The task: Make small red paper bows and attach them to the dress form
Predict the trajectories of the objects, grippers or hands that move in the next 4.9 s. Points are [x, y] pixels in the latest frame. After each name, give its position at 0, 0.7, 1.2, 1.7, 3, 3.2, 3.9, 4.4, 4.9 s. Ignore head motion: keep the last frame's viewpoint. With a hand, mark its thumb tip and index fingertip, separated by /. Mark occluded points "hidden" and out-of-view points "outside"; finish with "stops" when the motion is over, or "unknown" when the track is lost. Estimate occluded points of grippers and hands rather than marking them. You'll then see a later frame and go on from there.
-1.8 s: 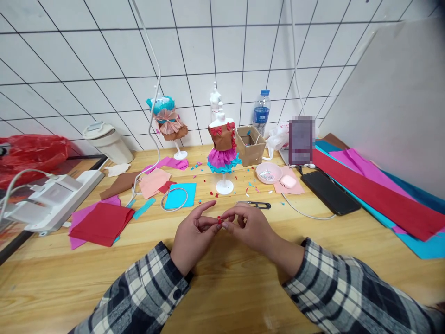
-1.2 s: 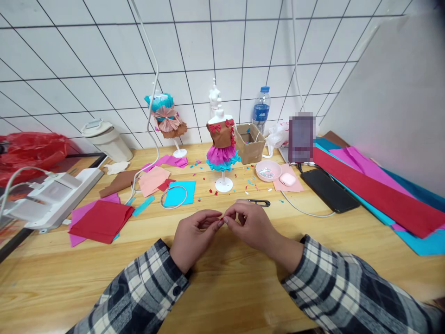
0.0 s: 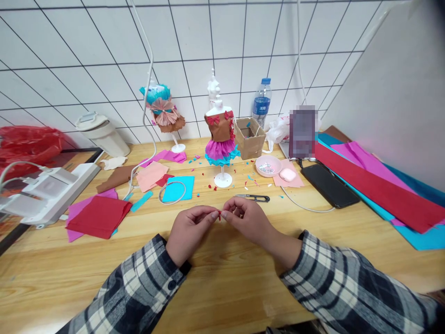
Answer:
left hand: [221, 214]/[221, 214] [222, 214]/[221, 214] [219, 213]/[220, 215] [219, 210]/[220, 213] [221, 222]/[222, 224] [221, 222]/[222, 224] [224, 214]/[225, 219] [221, 216]/[222, 219] [220, 213]/[221, 216]

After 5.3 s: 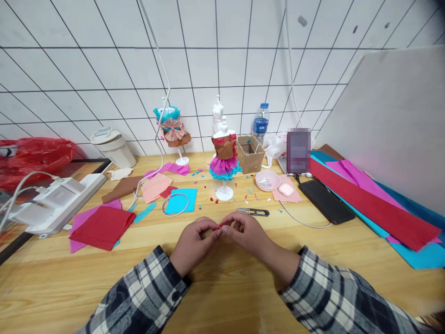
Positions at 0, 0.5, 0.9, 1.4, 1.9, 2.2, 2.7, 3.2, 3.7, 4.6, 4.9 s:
thin red paper strip: [216, 201] [216, 201] [216, 201] [216, 201] [218, 205] [217, 205] [216, 208] [217, 214] [219, 218] stops
left hand: [223, 230]/[223, 234] [222, 230]/[222, 231] [218, 230]/[219, 228] [215, 232]/[214, 235] [211, 217]/[208, 224] [206, 204]/[207, 204] [215, 210]/[214, 206] [211, 212]/[211, 216] [216, 216]/[216, 220] [219, 220]/[218, 223] [218, 219]/[216, 222]
right hand: [225, 229]/[222, 225] [227, 227]/[227, 228] [227, 229]/[226, 231] [226, 210]/[219, 205] [220, 203]/[220, 204] [221, 205]/[219, 203] [218, 207]/[217, 207] [225, 215]/[223, 216] [233, 218]/[221, 202] [220, 222]/[217, 219] [222, 222]/[220, 222]

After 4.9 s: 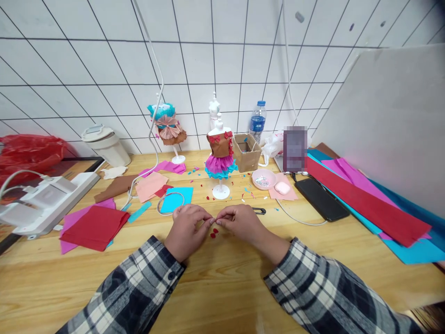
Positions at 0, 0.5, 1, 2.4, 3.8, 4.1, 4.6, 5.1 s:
small red paper bow: [214, 233] [215, 231] [215, 226] [214, 221] [215, 221] [214, 222] [214, 224] [214, 227]
thin red paper strip: [215, 220] [212, 232] [213, 227] [213, 225] hidden hidden hidden hidden
left hand: [214, 219]/[212, 222] [213, 235]/[209, 235] [213, 228]/[211, 231] [212, 224]/[210, 226] [216, 226]/[214, 226] [213, 225]/[212, 227] [211, 227]/[212, 228] [211, 228]/[212, 229]
right hand: [218, 221]/[216, 222] [219, 232]/[217, 231] [219, 231]/[218, 231] [216, 227]/[216, 226] [218, 225]/[217, 227] [218, 225]/[218, 227] [216, 229]/[217, 232] [216, 230]/[216, 234]

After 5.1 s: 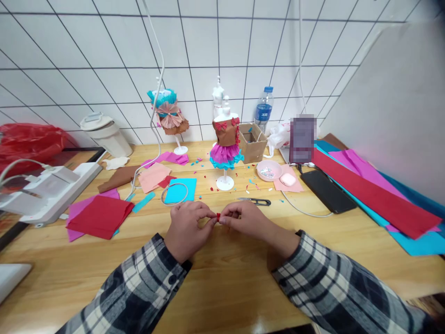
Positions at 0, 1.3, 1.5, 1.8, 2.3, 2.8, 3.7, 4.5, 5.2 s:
right hand: [221, 220]/[221, 223] [226, 224]/[225, 227] [225, 223]/[224, 225] [222, 221]/[222, 223] [219, 219]/[220, 216] [223, 219]/[221, 219] [226, 215]/[221, 214] [223, 221]/[220, 201] [219, 215]/[217, 208]

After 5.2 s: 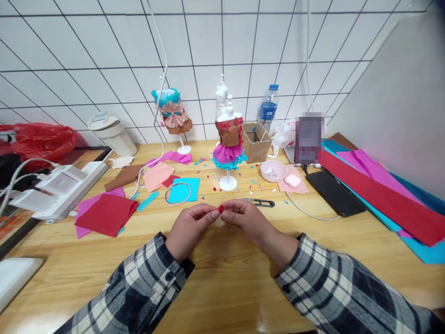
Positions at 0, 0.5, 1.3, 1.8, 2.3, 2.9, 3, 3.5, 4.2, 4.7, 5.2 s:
small red paper bow: [221, 210] [222, 212] [220, 211] [220, 216] [220, 215] [222, 220] [221, 220] [221, 222] [220, 214] [220, 211] [218, 210]
right hand: [221, 217]/[220, 209] [221, 215]/[220, 212] [220, 214]/[221, 213] [220, 218]/[221, 216] [225, 211]/[221, 205] [226, 220]/[219, 216] [225, 220]/[221, 219] [224, 221]/[224, 221] [220, 217]/[221, 215] [221, 214]/[222, 215] [219, 214]/[219, 215]

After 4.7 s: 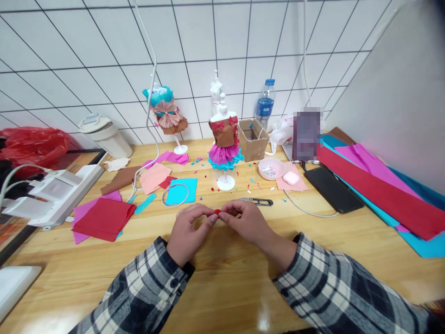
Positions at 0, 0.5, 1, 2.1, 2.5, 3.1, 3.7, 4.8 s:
left hand: [217, 216]/[217, 218] [214, 212]/[214, 216] [213, 208]/[212, 214] [211, 210]/[210, 219] [204, 207]/[209, 215] [210, 211]/[209, 216] [211, 213]/[208, 218] [214, 216]/[213, 221]
right hand: [218, 215]/[220, 216] [217, 215]/[216, 216] [217, 213]/[214, 212] [222, 210]/[208, 205] [217, 215]/[215, 213] [219, 219]/[215, 207] [216, 216]/[215, 214] [216, 214]/[216, 214]

